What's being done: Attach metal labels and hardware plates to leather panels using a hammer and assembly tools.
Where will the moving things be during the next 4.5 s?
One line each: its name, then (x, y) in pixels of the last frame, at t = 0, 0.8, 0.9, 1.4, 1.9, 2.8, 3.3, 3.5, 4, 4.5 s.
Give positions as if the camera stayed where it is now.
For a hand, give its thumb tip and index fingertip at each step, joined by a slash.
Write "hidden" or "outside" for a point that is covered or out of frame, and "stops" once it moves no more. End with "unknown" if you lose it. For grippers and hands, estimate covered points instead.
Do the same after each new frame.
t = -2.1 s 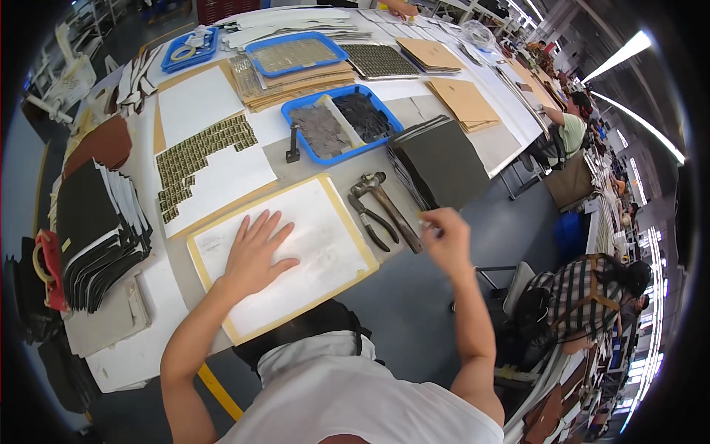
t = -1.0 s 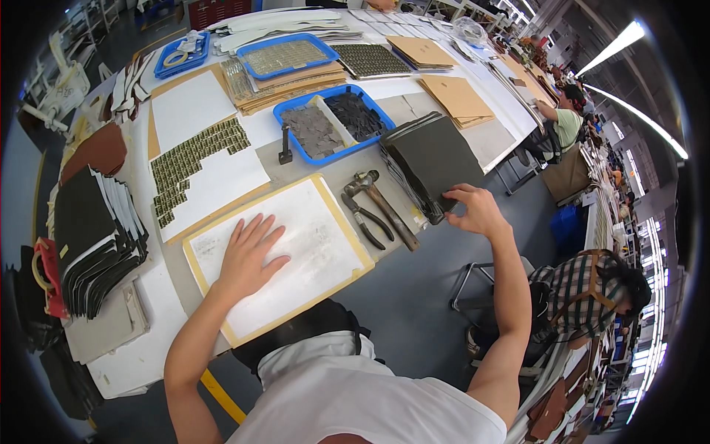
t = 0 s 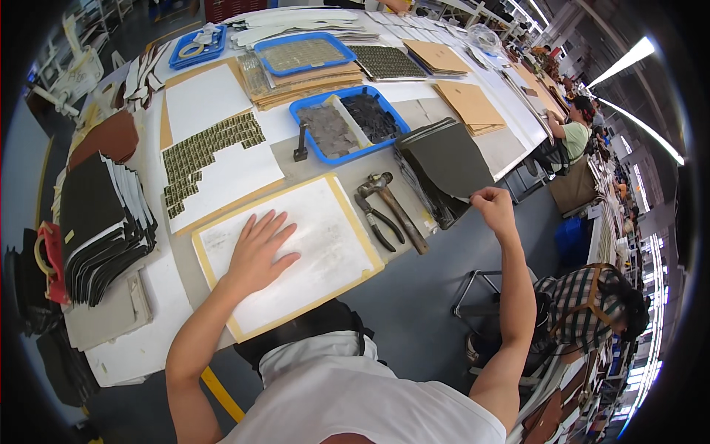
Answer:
dark leather panel with pale backing: (449, 161) (280, 271) (270, 271) (257, 266) (266, 268) (266, 268) (265, 270) (264, 275) stops
small gold metal label: hidden hidden hidden (223, 172) (227, 175) (234, 182) (262, 189) (266, 221) (255, 249) (255, 248)
left hand: (296, 257)/(291, 227) (246, 250)/(245, 219) (240, 248)/(243, 218) (250, 233)/(234, 225) (254, 231)/(243, 224) (253, 231)/(245, 222) (246, 228)/(246, 224) (240, 242)/(243, 224) (244, 255)/(250, 228) (245, 254)/(249, 227)
right hand: (472, 198)/(473, 200) (242, 281)/(239, 276) (236, 206)/(225, 201) (225, 179)/(230, 172) (235, 179)/(229, 173) (235, 184)/(235, 176) (260, 193)/(266, 189) (269, 229)/(271, 220) (261, 251)/(260, 244) (260, 249)/(260, 243)

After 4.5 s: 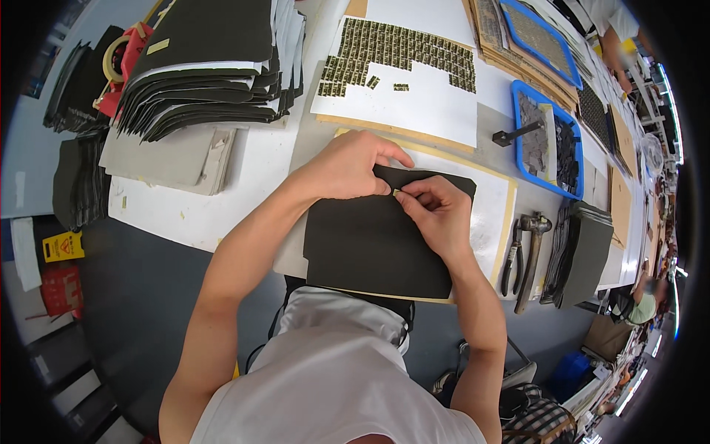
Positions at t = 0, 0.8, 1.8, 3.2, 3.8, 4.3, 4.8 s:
left hand: (382, 193)/(406, 168) (383, 192)/(407, 168) (382, 195)/(408, 170) (385, 196)/(405, 167) (387, 191)/(400, 162) (384, 187)/(399, 159) (390, 187)/(400, 153)
right hand: (400, 198)/(406, 192) (400, 197)/(405, 192) (402, 195)/(407, 190) (400, 197)/(404, 195) (406, 197)/(411, 189) (456, 181)/(473, 153) (458, 187)/(468, 165)

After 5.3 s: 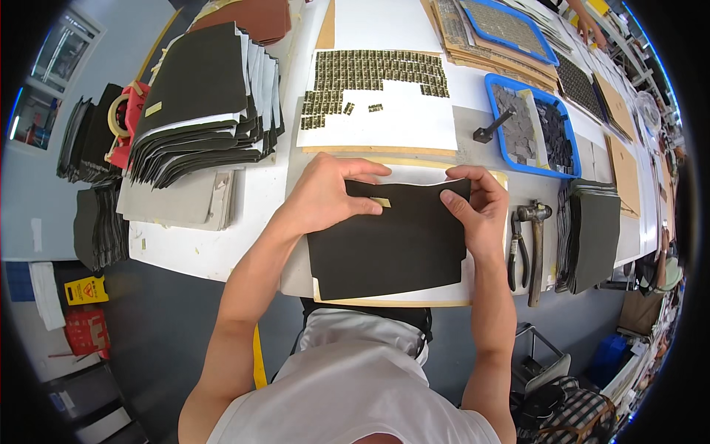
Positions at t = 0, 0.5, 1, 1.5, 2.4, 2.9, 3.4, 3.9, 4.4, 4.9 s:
dark leather panel with pale backing: (388, 240) (385, 240) (396, 248) (386, 292) (405, 248) (398, 250) stops
small grey backing plate: hidden hidden hidden hidden hidden hidden (482, 174) (427, 188) (431, 193) (411, 212)
left hand: (376, 208)/(385, 172) (380, 210)/(388, 179) (365, 212)/(370, 184) (403, 232)/(392, 216) (402, 232)/(404, 210) (406, 240)/(412, 212) (401, 233)/(404, 209) (409, 236)/(415, 205) (407, 235)/(412, 209) (395, 221)/(401, 205)
right hand: (440, 198)/(449, 175) (434, 200)/(441, 176) (430, 184)/(430, 162) (433, 225)/(413, 196) (509, 188)/(516, 173) (505, 135)/(515, 134) (482, 177)/(490, 153) (433, 194)/(433, 186) (432, 206)/(437, 192) (419, 223)/(420, 206)

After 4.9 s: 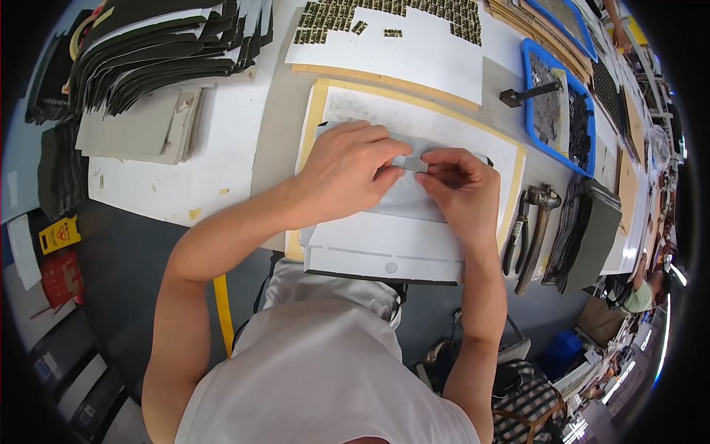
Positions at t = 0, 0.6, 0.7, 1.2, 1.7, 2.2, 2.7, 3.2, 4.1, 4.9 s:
small grey backing plate: (415, 164) (428, 148) (427, 147) (426, 145) (427, 144) (422, 152) (409, 164) (410, 164) (405, 160) (408, 158)
right hand: (421, 178)/(425, 158) (433, 163)/(438, 151) (431, 164)/(434, 155) (428, 157)/(435, 152) (426, 157)/(437, 150) (428, 165)/(432, 154) (422, 175)/(421, 164) (421, 173)/(421, 163) (488, 144)/(490, 134) (569, 130)/(570, 127)

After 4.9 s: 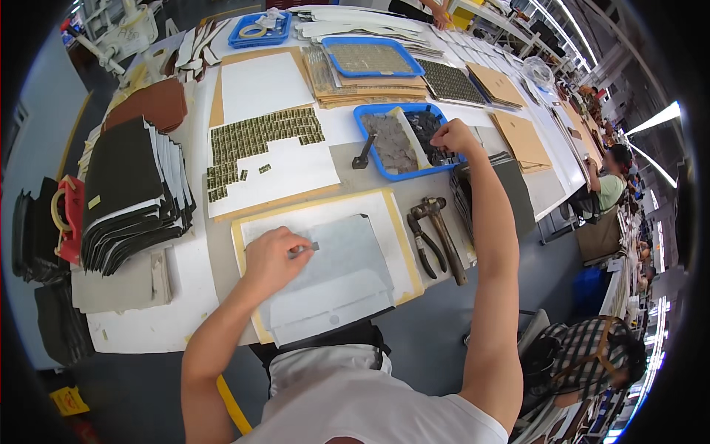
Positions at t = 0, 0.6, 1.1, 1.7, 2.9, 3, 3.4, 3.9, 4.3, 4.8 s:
small black cover plate: hidden (415, 155) (323, 245) (316, 249) hidden hidden hidden hidden hidden hidden
black steel punch tool: (364, 152) (364, 152) (364, 152) (364, 152) (323, 234) (321, 235) (321, 236) (320, 237) (314, 237) (314, 234)
right hand: (432, 143)/(432, 140) (420, 151)/(412, 137) (326, 244)/(323, 242) (324, 245)/(325, 242) (324, 239)/(325, 233) (322, 241)/(323, 236) (321, 247)/(318, 237) (330, 251)/(320, 236) (332, 254)/(317, 223) (455, 260)/(454, 234)

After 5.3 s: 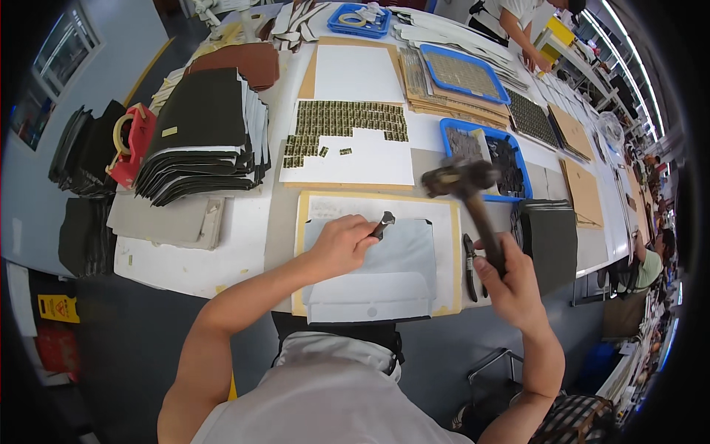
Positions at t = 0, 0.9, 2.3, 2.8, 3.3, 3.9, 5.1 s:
black steel punch tool: (382, 225) (380, 226) (426, 155) (443, 166) stops
ball-peen hammer: (477, 211) (509, 122) (497, 258) (489, 263) stops
black-handled pliers: (473, 266) (473, 266) (473, 266) (481, 257) (410, 237) (409, 236) (400, 239)
left hand: (373, 240)/(375, 232) (371, 242)/(367, 236) (426, 172)/(421, 167) (432, 187)/(431, 173) (378, 332)/(396, 281) unknown
right hand: (478, 261)/(482, 248) (529, 209)/(528, 215) (481, 275)/(494, 254) (473, 275)/(478, 259) (434, 249)/(426, 231) (434, 246)/(426, 231) (425, 246)/(417, 235)

